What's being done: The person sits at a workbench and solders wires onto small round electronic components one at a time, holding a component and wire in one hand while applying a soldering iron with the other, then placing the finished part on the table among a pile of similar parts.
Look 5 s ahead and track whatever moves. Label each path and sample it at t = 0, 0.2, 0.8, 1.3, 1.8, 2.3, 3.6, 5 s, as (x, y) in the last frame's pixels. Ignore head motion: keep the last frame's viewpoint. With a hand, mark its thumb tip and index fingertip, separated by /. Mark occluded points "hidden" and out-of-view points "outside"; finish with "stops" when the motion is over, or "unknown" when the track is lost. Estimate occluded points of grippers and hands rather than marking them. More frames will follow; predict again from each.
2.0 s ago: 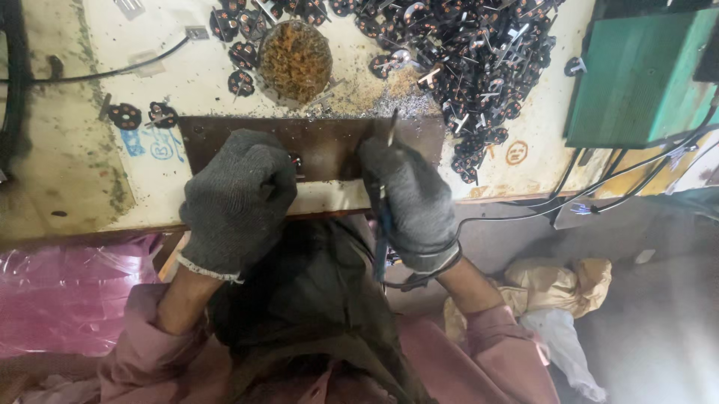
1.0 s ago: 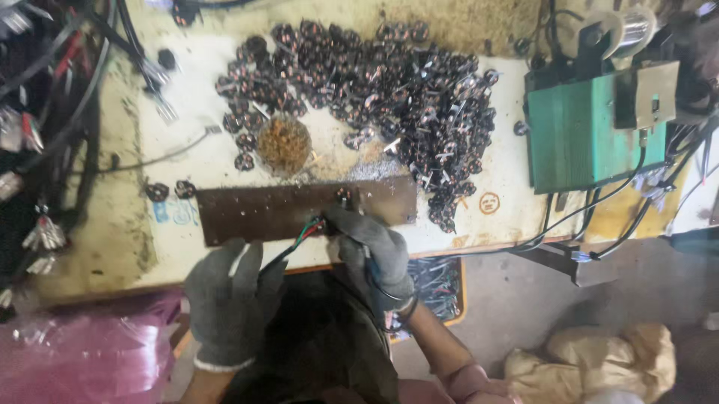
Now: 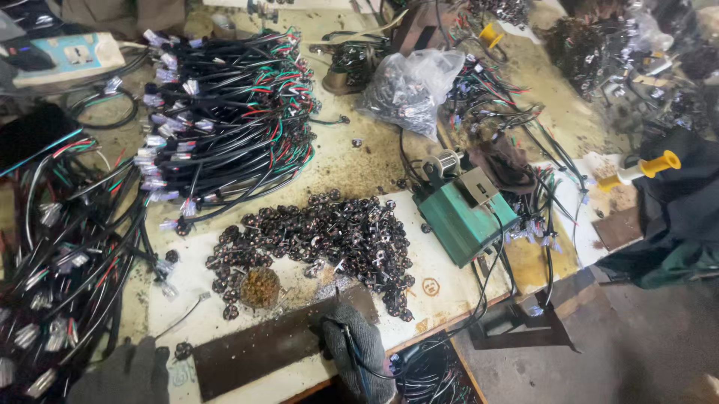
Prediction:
left hand: (166, 357)/(150, 339) (166, 349)/(151, 339) (163, 350)/(150, 338) (159, 353)/(146, 340) (156, 355)/(140, 337) (155, 356)/(140, 339) (155, 353)/(139, 342) (95, 299)/(88, 308)
right hand: (326, 319)/(317, 310) (325, 324)/(317, 315) (328, 329)/(319, 322) (328, 332)/(321, 316) (330, 330)/(319, 321) (331, 331)/(321, 316) (330, 336)/(321, 321) (326, 326)/(318, 315)

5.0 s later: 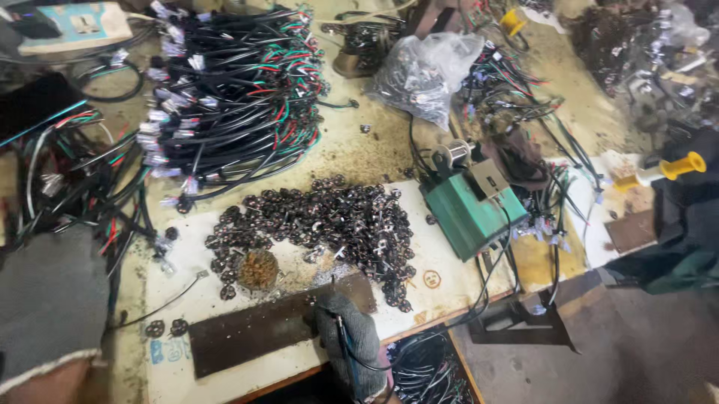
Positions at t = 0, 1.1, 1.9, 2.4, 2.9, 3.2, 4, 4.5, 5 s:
blue-handled soldering iron: (343, 337) (341, 343) (338, 339) (339, 338) (339, 338) (348, 344) (326, 376) (348, 363) (337, 372)
black cable with red and green wires: hidden (152, 343) hidden hidden (159, 339) (130, 342) (281, 392) (282, 380) (277, 368)
left hand: (94, 274)/(86, 283) (204, 317)/(203, 320) unknown
right hand: (323, 314)/(315, 303) (324, 326)/(319, 306) (321, 324)/(316, 307) (318, 319)/(313, 301) (323, 327)/(319, 307) (331, 323)/(325, 312) (315, 364)/(328, 349) (313, 368)/(323, 345) (301, 376)/(313, 346)

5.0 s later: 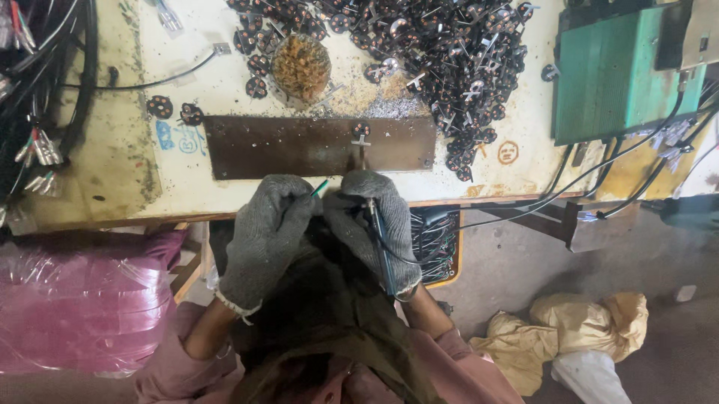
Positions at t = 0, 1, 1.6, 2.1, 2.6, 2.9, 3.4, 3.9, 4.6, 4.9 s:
blue-handled soldering iron: (375, 222) (384, 182) (368, 189) (391, 224) (387, 224) (391, 219) (393, 227) (386, 224) (393, 225) (407, 223)
black cable with red and green wires: (308, 196) (270, 112) (295, 172) (311, 179) (217, 229) stops
small round black component: (359, 132) (356, 139) (330, 155) stops
left hand: (310, 205)/(308, 196) (292, 111)/(278, 111) (312, 172)/(307, 168) (324, 176)/(319, 171) (330, 168)/(322, 168) (329, 168)/(320, 171) (330, 181)/(325, 171) (332, 183)/(326, 168) (330, 184)/(327, 168) (329, 177)/(325, 169)
right hand: (333, 213)/(354, 187) (354, 161)/(375, 137) (344, 175)/(356, 149) (361, 203)/(374, 180) (357, 205)/(366, 182) (358, 198)/(369, 177) (360, 218)/(365, 199) (361, 208)/(364, 196) (363, 217)/(365, 199) (378, 208)/(375, 199)

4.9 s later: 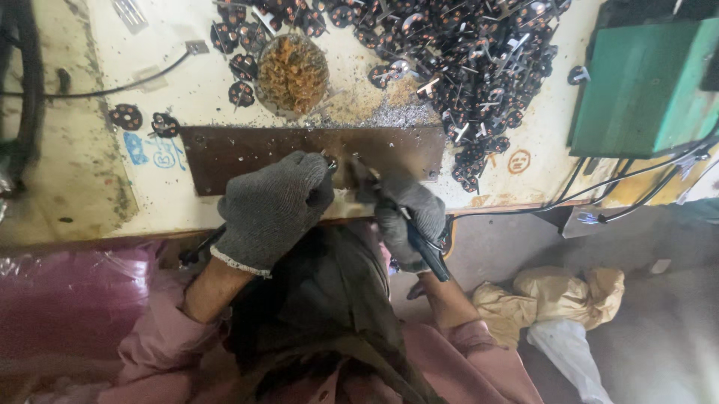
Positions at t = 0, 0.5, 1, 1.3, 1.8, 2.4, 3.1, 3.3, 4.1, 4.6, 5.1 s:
blue-handled soldering iron: (407, 222) (386, 181) (387, 192) (385, 194) (383, 188) (384, 192) (382, 185) (384, 188) stops
black cable with red and green wires: (202, 247) (310, 151) (307, 136) (309, 141) (317, 145) (310, 141) (308, 141) (308, 142) (309, 152) (312, 155) (314, 159)
small round black component: (329, 163) (328, 144) (327, 129) (329, 134) (334, 137) (328, 131) (327, 130) (326, 132) (327, 140) (329, 141) (330, 146)
left hand: (326, 182)/(321, 173) (328, 151)/(314, 147) (324, 139)/(319, 122) (323, 142)/(324, 123) (328, 148)/(313, 139) (320, 137)/(305, 138) (320, 142)/(308, 138) (318, 145)/(306, 140) (320, 150)/(309, 144) (321, 155)/(310, 151) (320, 156)/(310, 159)
right hand: (376, 205)/(373, 195) (362, 162)/(360, 136) (355, 162)/(349, 140) (352, 166)/(349, 143) (355, 162)/(357, 133) (353, 173)/(350, 139) (350, 167)/(352, 134) (352, 172)/(352, 139) (349, 171)/(349, 138) (353, 175)/(353, 141) (352, 174)/(354, 142)

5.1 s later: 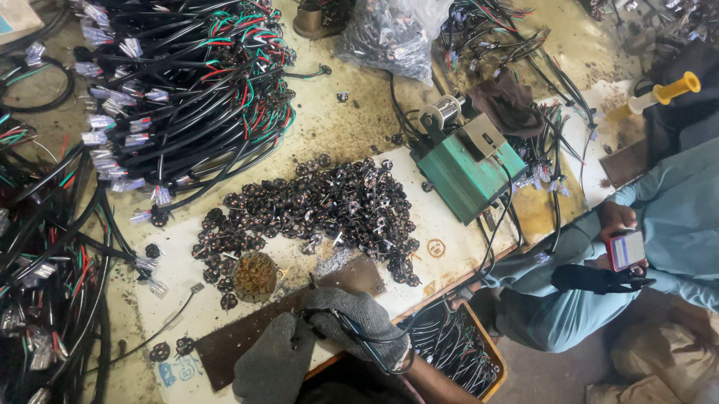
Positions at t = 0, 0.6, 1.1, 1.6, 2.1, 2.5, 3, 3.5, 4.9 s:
blue-handled soldering iron: (348, 324) (394, 348) (342, 334) (363, 344) (362, 347) (363, 333) (376, 347) (373, 336) (355, 344)
black cable with red and green wires: (297, 330) (297, 336) outside (298, 351) (293, 345) (304, 350) (293, 353) (236, 341) (300, 357)
small round black component: (304, 314) (303, 319) (310, 315) (297, 327) (282, 326) (304, 327) (289, 328) (215, 309) (313, 328)
left hand: (300, 326)/(294, 332) (305, 327)/(297, 332) (316, 337)/(304, 334) (299, 360)/(289, 344) (296, 357)/(294, 350) (307, 354)/(303, 348) (295, 349)/(288, 340) (257, 325)/(251, 325) (306, 340)/(300, 339)
right hand: (320, 323)/(311, 301) (355, 334)/(351, 323) (326, 319)/(318, 294) (322, 354)/(324, 328) (328, 346)/(329, 322) (329, 340)/(320, 319) (339, 335)/(348, 320) (334, 329)/(331, 319) (326, 346)/(320, 318)

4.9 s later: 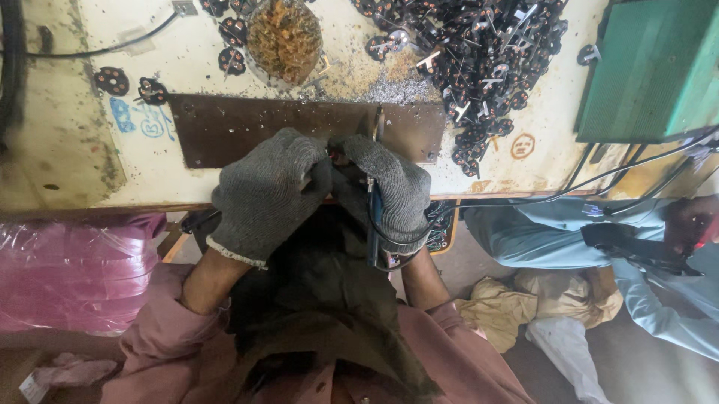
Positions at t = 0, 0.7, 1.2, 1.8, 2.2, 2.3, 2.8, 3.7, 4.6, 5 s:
blue-handled soldering iron: (374, 196) (374, 200) (367, 178) (366, 176) (365, 175) (366, 178) (395, 204) (383, 223) stops
black cable with red and green wires: (308, 180) (303, 167) (303, 142) (302, 143) (303, 146) (304, 146) (310, 159) (316, 175) (318, 177) (210, 226)
left hand: (323, 164)/(317, 160) (320, 159)/(318, 143) (319, 140)/(316, 120) (320, 142)/(317, 116) (322, 143)/(316, 126) (322, 144)/(316, 128) (322, 149)/(316, 145) (327, 164)/(318, 162) (330, 171)/(323, 161) (328, 172)/(321, 165)
right hand: (340, 179)/(350, 146) (340, 171)/(353, 143) (351, 153)/(348, 121) (347, 156)/(347, 127) (349, 150)/(344, 125) (349, 150)/(344, 123) (375, 180)/(371, 163) (352, 203)/(360, 193) (357, 207)/(364, 197) (360, 197)/(369, 185)

